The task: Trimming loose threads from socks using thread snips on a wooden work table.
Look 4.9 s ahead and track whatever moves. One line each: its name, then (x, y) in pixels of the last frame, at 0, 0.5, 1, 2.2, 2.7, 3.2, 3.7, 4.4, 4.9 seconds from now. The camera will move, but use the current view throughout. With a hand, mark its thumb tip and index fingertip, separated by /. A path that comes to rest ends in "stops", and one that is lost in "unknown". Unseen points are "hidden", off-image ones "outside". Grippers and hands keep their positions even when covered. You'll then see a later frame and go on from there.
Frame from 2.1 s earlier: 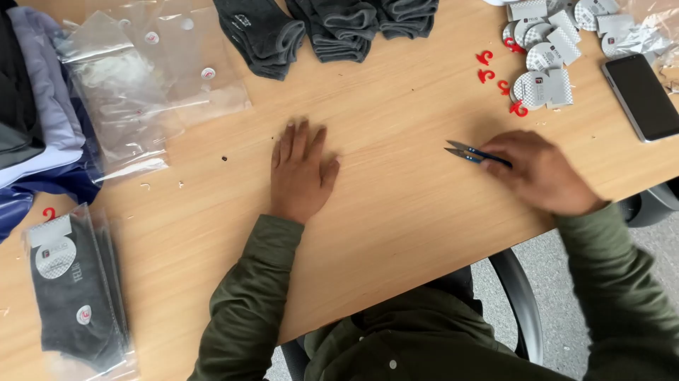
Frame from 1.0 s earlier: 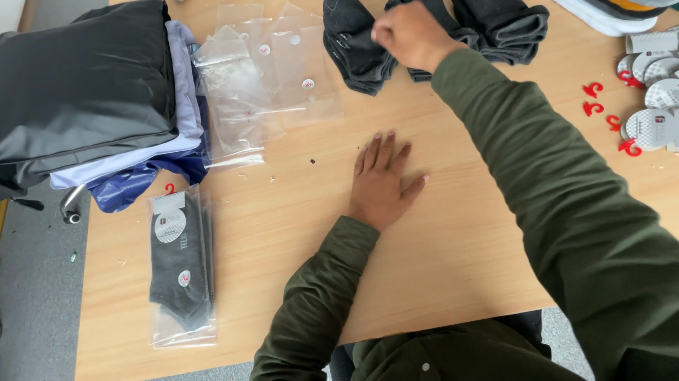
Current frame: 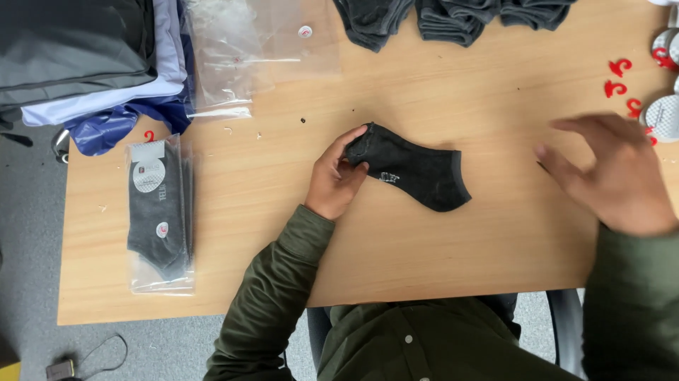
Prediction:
blue-handled thread snips: hidden (554, 147) (418, 135) (412, 149) (414, 149) (414, 146) (414, 139) (399, 167) (403, 156)
dark gray ankle sock: (414, 170) (405, 173) (414, 181) (407, 182) (405, 186) (408, 186) (405, 186) stops
left hand: (367, 163)/(367, 129) (363, 153)/(357, 128) (383, 165)/(372, 142) (370, 158)/(370, 135) (379, 164)/(369, 140) (373, 162)/(369, 142) (365, 154)/(369, 139) (360, 155)/(366, 148) (358, 158)/(365, 141)
right hand: (541, 150)/(558, 125) (545, 149)/(561, 138) (386, 144)/(386, 141) (377, 149)/(374, 140) (386, 148)/(381, 144) (384, 147)/(382, 143) (390, 139)/(387, 138) (372, 163)/(369, 159) (372, 163)/(372, 142)

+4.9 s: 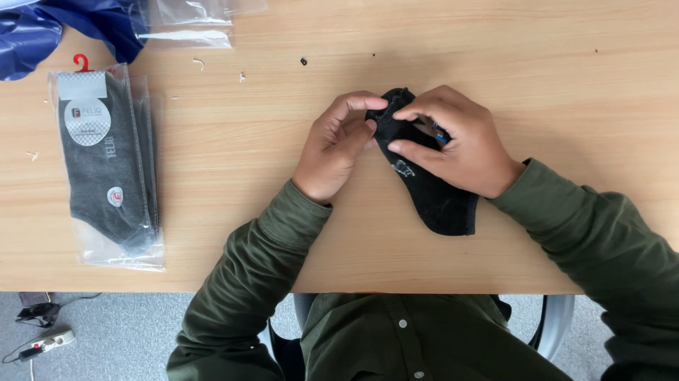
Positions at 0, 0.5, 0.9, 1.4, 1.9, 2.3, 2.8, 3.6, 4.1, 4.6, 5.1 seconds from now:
blue-handled thread snips: (437, 133) (423, 131) (443, 111) (493, 127) (499, 135) (509, 147) (496, 151) (480, 164) (521, 146) (610, 90) (481, 150)
dark gray ankle sock: (426, 174) (412, 162) (402, 142) (403, 142) (388, 156) (421, 164) (426, 175) (430, 176) (429, 153) (457, 171) (433, 169)
left hand: (373, 124)/(386, 103) (383, 134)/(387, 115) (366, 107)/(365, 104) (372, 119)/(361, 81) (419, 158)/(419, 142) (407, 165)/(388, 152) (419, 166)/(419, 150) (422, 167)/(420, 153) (436, 195)/(401, 108) (359, 177)/(410, 146) (389, 147)/(383, 133)
right hand: (394, 136)/(398, 108) (415, 129)/(403, 111) (433, 110)/(424, 97) (481, 127)/(464, 118) (474, 141)/(464, 124) (467, 152)/(472, 137) (499, 155)/(473, 123) (473, 162)/(454, 155) (482, 147)/(482, 147) (579, 94)/(567, 95) (457, 152)/(442, 151)

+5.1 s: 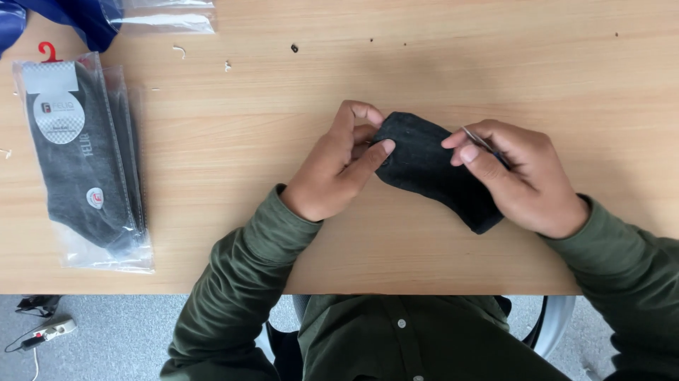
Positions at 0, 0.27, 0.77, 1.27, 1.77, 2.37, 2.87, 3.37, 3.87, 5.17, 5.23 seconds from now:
blue-handled thread snips: (487, 148) (465, 171) (561, 109) (467, 170) (496, 131) (499, 173) (495, 166) stops
dark gray ankle sock: (435, 167) (427, 160) (455, 158) (428, 134) (435, 170) (437, 194) (433, 190) (440, 197) stops
left hand: (388, 144)/(380, 129) (396, 142)/(390, 122) (402, 146)/(412, 112) (414, 162)/(377, 109) (397, 163)/(420, 131) (427, 177)/(425, 149) (411, 160)/(409, 127) (414, 166)/(421, 134) (418, 166)/(424, 136) (416, 164)/(434, 138) (416, 164)/(434, 138)
right hand: (460, 151)/(445, 148) (424, 178)/(427, 151) (535, 94)/(512, 115) (450, 179)/(439, 140) (491, 136)/(485, 105) (453, 161)/(444, 150) (467, 172)/(473, 140) (462, 176)/(462, 147) (466, 168)/(464, 148) stops

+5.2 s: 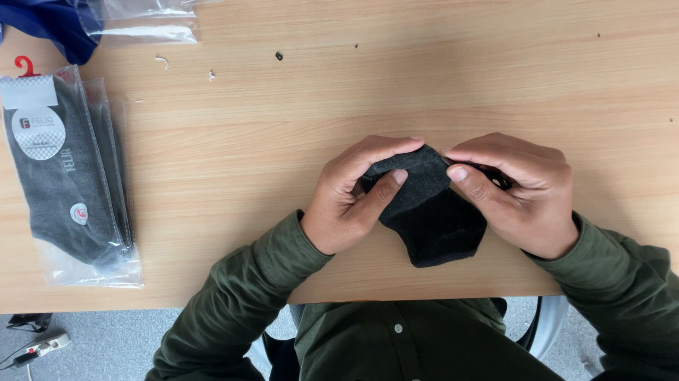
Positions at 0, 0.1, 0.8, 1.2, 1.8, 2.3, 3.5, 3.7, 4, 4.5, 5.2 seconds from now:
blue-handled thread snips: (480, 170) (480, 170) (504, 153) (469, 190) (482, 164) (463, 178) (480, 164) (478, 172) (527, 208) (470, 160) (534, 156)
dark gray ankle sock: (426, 203) (426, 203) (430, 210) (425, 212) (432, 212) (427, 214) (429, 211) (434, 214) (421, 175) (437, 208) (466, 191)
left hand: (402, 171)/(419, 145) (402, 171)/(419, 145) (412, 180)/(423, 148) (408, 177)/(416, 152) (409, 177)/(422, 149) (408, 175)/(418, 151) (409, 176)/(420, 148) (418, 191)/(417, 134) (359, 156)/(389, 154) (406, 196)/(405, 180) (396, 180)/(397, 160)
right hand: (453, 169)/(449, 154) (453, 168)/(450, 155) (475, 145)/(459, 149) (427, 183)/(434, 165) (457, 162)/(447, 162) (438, 185)/(437, 158) (469, 169)/(462, 147) (438, 181)/(441, 163) (475, 207)/(479, 196) (451, 180)/(410, 153) (493, 201)/(494, 197)

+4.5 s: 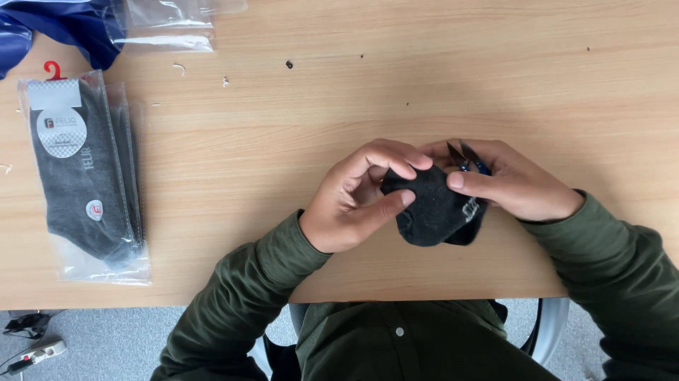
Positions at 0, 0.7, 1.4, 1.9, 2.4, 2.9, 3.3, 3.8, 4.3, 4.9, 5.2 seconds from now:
blue-handled thread snips: (469, 162) (529, 159) (484, 145) (524, 120) (484, 136) (477, 152) (508, 145) (514, 133) (509, 134) (478, 182) (479, 173)
dark gray ankle sock: (437, 205) (465, 192) (433, 174) (425, 162) (408, 159) (407, 172) (413, 156) (427, 167) (433, 164) (425, 162) (424, 165)
left hand: (409, 193)/(408, 177) (399, 180)/(400, 160) (372, 167)/(393, 147) (428, 200)/(435, 149) (449, 216)/(449, 174) (412, 177)/(389, 201) (415, 187)/(403, 178) (399, 178)/(409, 173) (402, 171)/(426, 157) (416, 191)/(423, 151) (415, 189)/(418, 148)
right hand: (450, 179)/(412, 156) (490, 202)/(492, 199) (463, 149)/(440, 150) (504, 103)/(479, 114) (448, 148)/(462, 144) (435, 171)/(444, 158) (461, 164)/(464, 146) (471, 146)/(464, 131) (462, 140)/(461, 127) (431, 180)/(435, 172) (435, 176)/(436, 162)

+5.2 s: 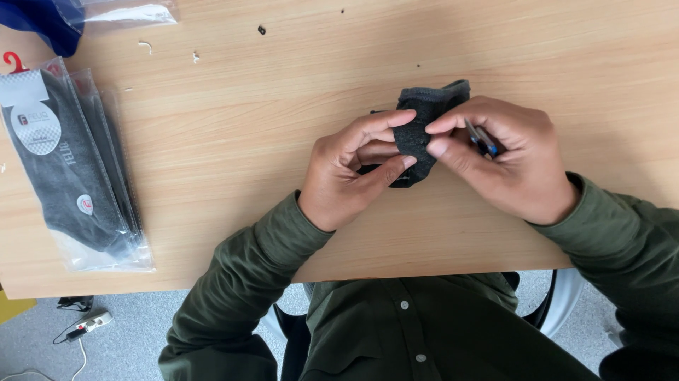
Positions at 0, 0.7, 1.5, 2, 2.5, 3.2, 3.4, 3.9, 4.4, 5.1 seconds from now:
blue-handled thread snips: (481, 140) (487, 127) (477, 139) (460, 142) (445, 138) (434, 138) (443, 137) (434, 137) (433, 137) (490, 125)
left hand: (409, 161)/(409, 116) (407, 156)/(412, 121) (405, 155)/(408, 128) (407, 148)/(413, 126) (402, 146)/(404, 116) (404, 151)/(406, 119) (403, 148)/(405, 116) (406, 153)/(406, 112) (408, 152)/(407, 115) (386, 142)/(396, 108)
right hand: (431, 145)/(432, 130) (453, 121)/(433, 122) (425, 139)/(427, 130) (427, 138)/(425, 134) (439, 149)/(424, 116) (427, 143)/(417, 127) (437, 142)/(426, 123) (427, 140)/(419, 126) (435, 133)/(423, 126) (446, 140)/(450, 129)

